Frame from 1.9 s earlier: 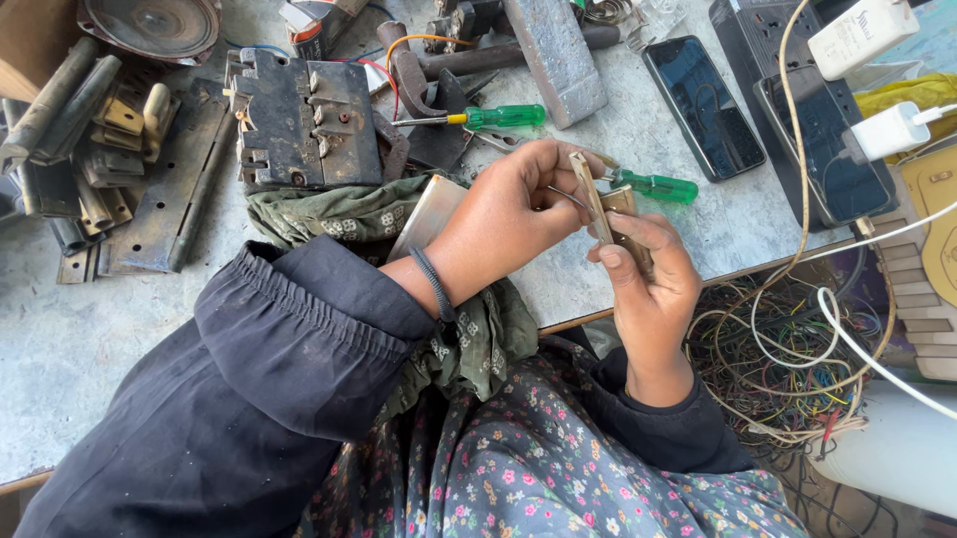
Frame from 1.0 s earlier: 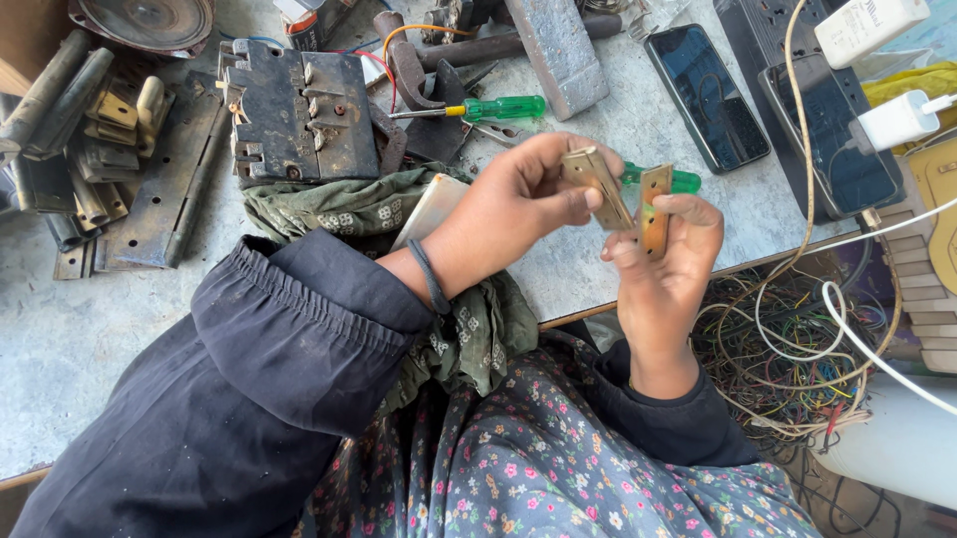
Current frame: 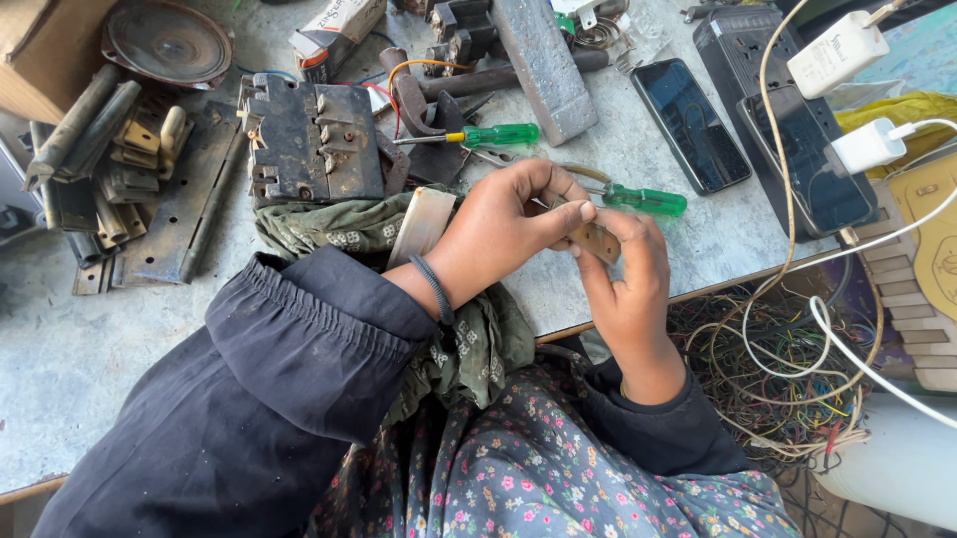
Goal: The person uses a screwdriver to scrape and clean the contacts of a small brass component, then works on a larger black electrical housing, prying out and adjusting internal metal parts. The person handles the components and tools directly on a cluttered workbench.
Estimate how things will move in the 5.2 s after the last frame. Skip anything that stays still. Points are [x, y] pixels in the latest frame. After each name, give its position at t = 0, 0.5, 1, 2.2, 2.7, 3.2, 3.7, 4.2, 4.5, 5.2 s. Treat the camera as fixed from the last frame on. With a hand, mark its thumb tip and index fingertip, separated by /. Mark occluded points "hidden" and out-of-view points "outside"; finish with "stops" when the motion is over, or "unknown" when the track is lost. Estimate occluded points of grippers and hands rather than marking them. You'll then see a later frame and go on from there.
folded brass hinge: [592, 238] [639, 205] [625, 126] [598, 100] [654, 218] [603, 243] [626, 203] [589, 232] [597, 237] hidden
folded brass hinge: [575, 236] [580, 245] [580, 245] [580, 245] [580, 245] [584, 237] [588, 230] [587, 248] [602, 224] hidden
left hand: [586, 210]/[580, 207] [560, 195]/[575, 154] [571, 211]/[566, 128] [578, 219]/[564, 126] [589, 230]/[586, 140] [602, 210]/[585, 210] [546, 240]/[562, 219] [566, 233]/[574, 211] [589, 220]/[613, 211] [188, 39]/[185, 55]
right hand: [576, 239]/[595, 213] [648, 221]/[635, 208] [624, 139]/[630, 118] [610, 124]/[599, 91] [672, 219]/[655, 202] [628, 248]/[610, 216] [637, 227]/[649, 201] [615, 243]/[632, 231] [594, 243]/[596, 247] [603, 256]/[617, 231]

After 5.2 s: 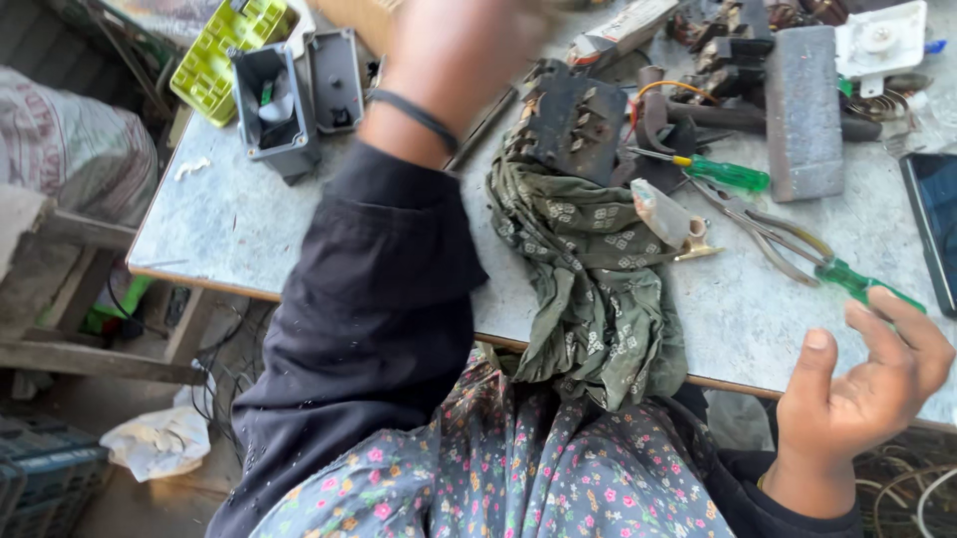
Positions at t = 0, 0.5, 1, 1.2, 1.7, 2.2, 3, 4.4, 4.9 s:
small white printed box: [659, 214] [659, 214] [684, 309] [694, 349] [661, 371] hidden hidden hidden hidden
small shiny brass fitting: [695, 239] [695, 239] [694, 246] [694, 249] [692, 256] [725, 244] [760, 273] [848, 110] [852, 112]
left hand: [529, 15]/[520, 27] [458, 22]/[455, 18] [746, 322]/[796, 276] [725, 276]/[786, 226] [689, 258]/[741, 206] [726, 278]/[799, 218] [759, 324]/[856, 247] [790, 281]/[817, 172] [791, 284]/[816, 176]
right hand: [817, 334]/[850, 316] [819, 325]/[832, 319] [785, 317]/[797, 303] [723, 342]/[756, 311] [674, 370]/[652, 341] [816, 426]/[801, 425] [747, 315]/[793, 262] [842, 88]/[868, 70] [843, 100]/[872, 75]

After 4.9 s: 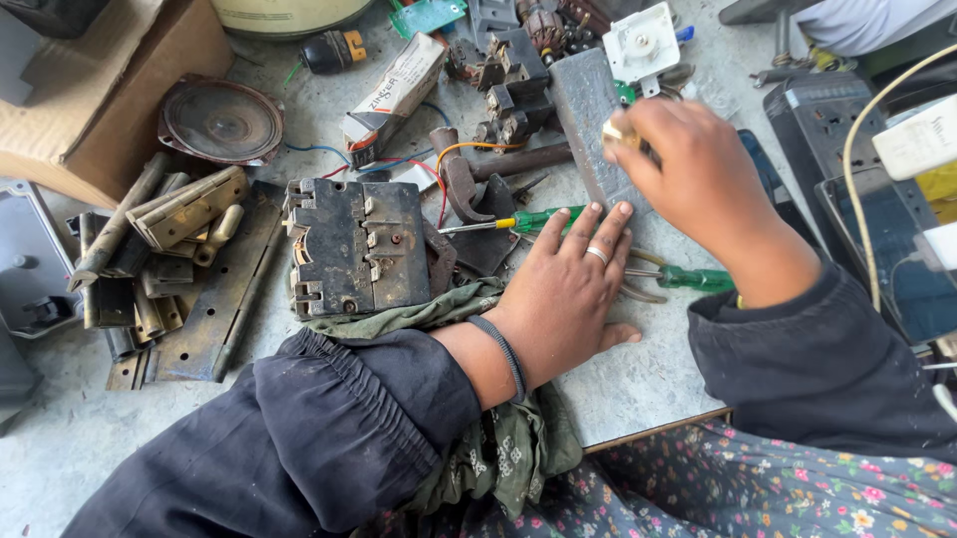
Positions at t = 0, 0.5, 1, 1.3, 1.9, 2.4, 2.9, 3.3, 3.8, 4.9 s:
small shiny brass fitting: [621, 134] [632, 127] [632, 121] [636, 113] [629, 113] [633, 128] [664, 187] [651, 230] [707, 294] [685, 331]
left hand: [637, 332]/[620, 227] [632, 334]/[619, 230] [632, 331]/[617, 230] [632, 331]/[616, 229] [633, 329]/[617, 230] [629, 324]/[615, 229] [629, 323]/[613, 226] [628, 320]/[608, 232] [628, 306]/[631, 233] [669, 294]/[674, 297]
right hand: [615, 152]/[629, 127] [632, 128]/[631, 110] [614, 136]/[624, 99] [631, 122]/[632, 91] [629, 120]/[631, 94] [643, 139]/[636, 115] [657, 192]/[653, 162] [666, 226]/[660, 207] [728, 300]/[707, 255] [709, 330]/[693, 302]

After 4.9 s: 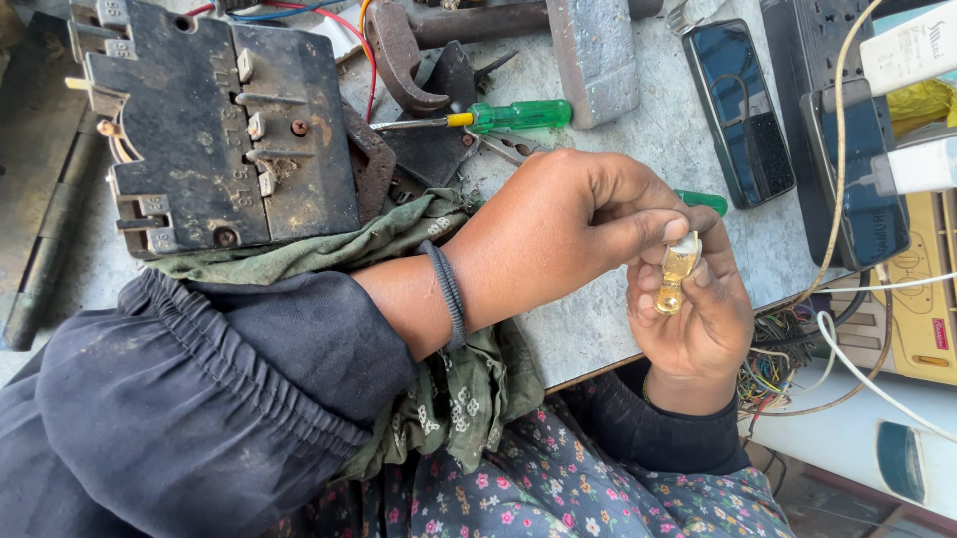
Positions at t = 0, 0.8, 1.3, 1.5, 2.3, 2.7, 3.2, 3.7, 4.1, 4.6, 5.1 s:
small shiny brass fitting: [677, 269] [681, 268] [689, 262] [695, 253] [690, 244] [689, 241] [710, 237] [698, 255] [692, 252] [704, 270] [680, 254]
left hand: [676, 225]/[676, 228] [672, 227]/[690, 217] [669, 238]/[697, 212] [668, 239]/[704, 203] [668, 232]/[705, 194] [670, 240]/[707, 204] [658, 246]/[692, 201] [678, 236]/[691, 214] [681, 225]/[680, 216] [690, 245]/[687, 231] [683, 207]/[650, 221]
right hand: [699, 267]/[685, 233] [706, 263]/[678, 227] [712, 260]/[681, 213] [715, 257]/[684, 217] [707, 251]/[696, 199] [712, 247]/[694, 201] [738, 240]/[709, 210] [735, 252]/[700, 216] [714, 261]/[714, 207] [686, 277]/[733, 242] [658, 258]/[687, 218]

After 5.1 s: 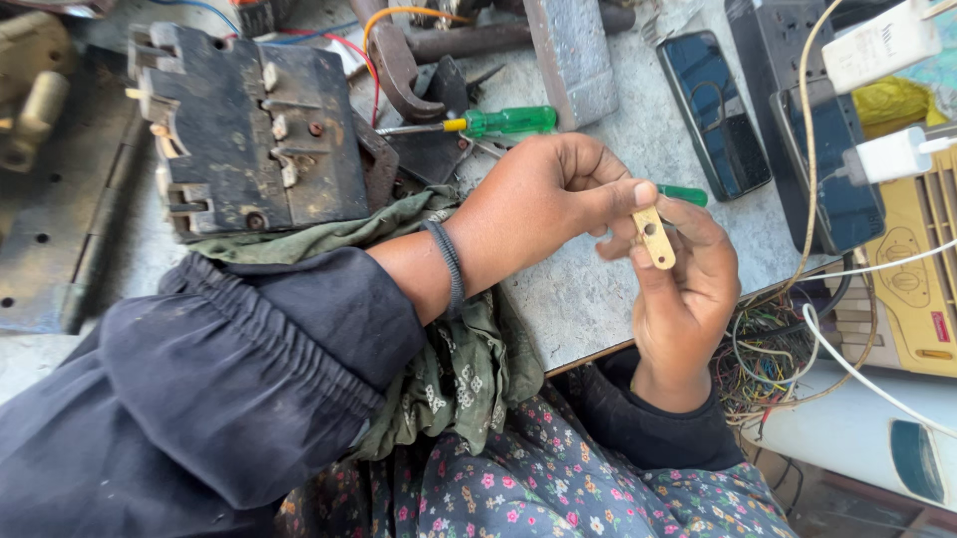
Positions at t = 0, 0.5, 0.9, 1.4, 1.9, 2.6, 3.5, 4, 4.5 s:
small shiny brass fitting: [653, 236] [657, 97] outside [584, 7] [585, 30] [585, 59] [630, 118] [650, 128] [646, 125]
left hand: [650, 192]/[624, 209] [595, 182]/[602, 134] [587, 225]/[592, 115] [587, 217]/[591, 110] [587, 219]/[591, 113] [584, 215]/[583, 121] [639, 104]/[610, 82] [610, 80]/[629, 91] [604, 78]/[624, 85]
right hand: [636, 242]/[657, 204] [653, 113]/[650, 77] outside [599, 26]/outside [600, 26]/[595, 6] [608, 71]/[607, 42] [658, 105]/[623, 95] [684, 96]/[649, 98] [680, 89]/[646, 90]

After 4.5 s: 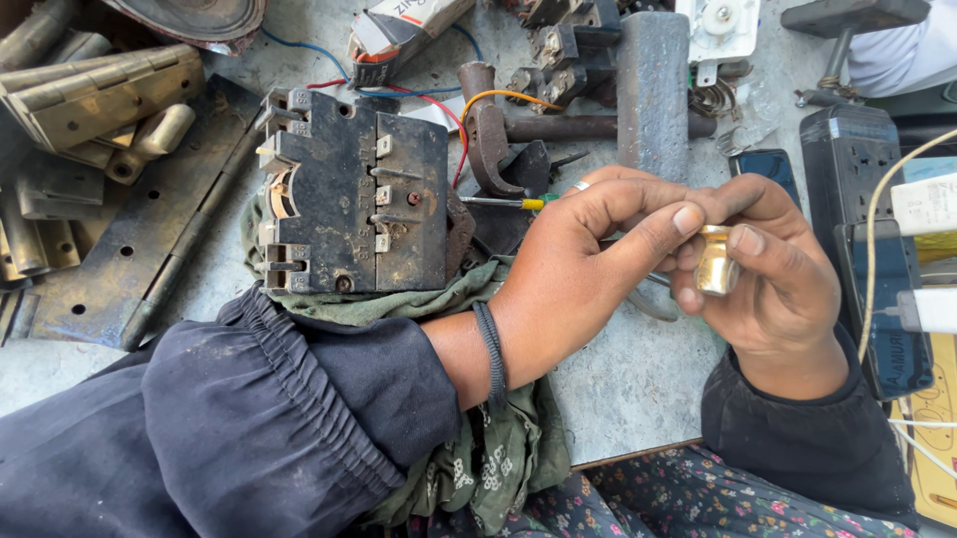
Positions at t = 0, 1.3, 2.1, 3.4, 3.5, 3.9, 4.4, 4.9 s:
small shiny brass fitting: [715, 260] [927, 95] [903, 93] [885, 87] [878, 92] [830, 78] hidden hidden
left hand: [685, 216]/[699, 219] [691, 225]/[700, 214] [694, 227]/[700, 217] [688, 231]/[698, 217] [685, 231]/[697, 217] [681, 229]/[693, 214] [679, 229]/[691, 215] [673, 362]/[698, 358]
right hand: [752, 231]/[718, 224] [945, 107]/[951, 76] [907, 126]/[942, 88] [884, 107]/[906, 74] [874, 108]/[898, 79] [816, 88]/[832, 71] [789, 88]/[816, 33] [772, 100]/[765, 76]

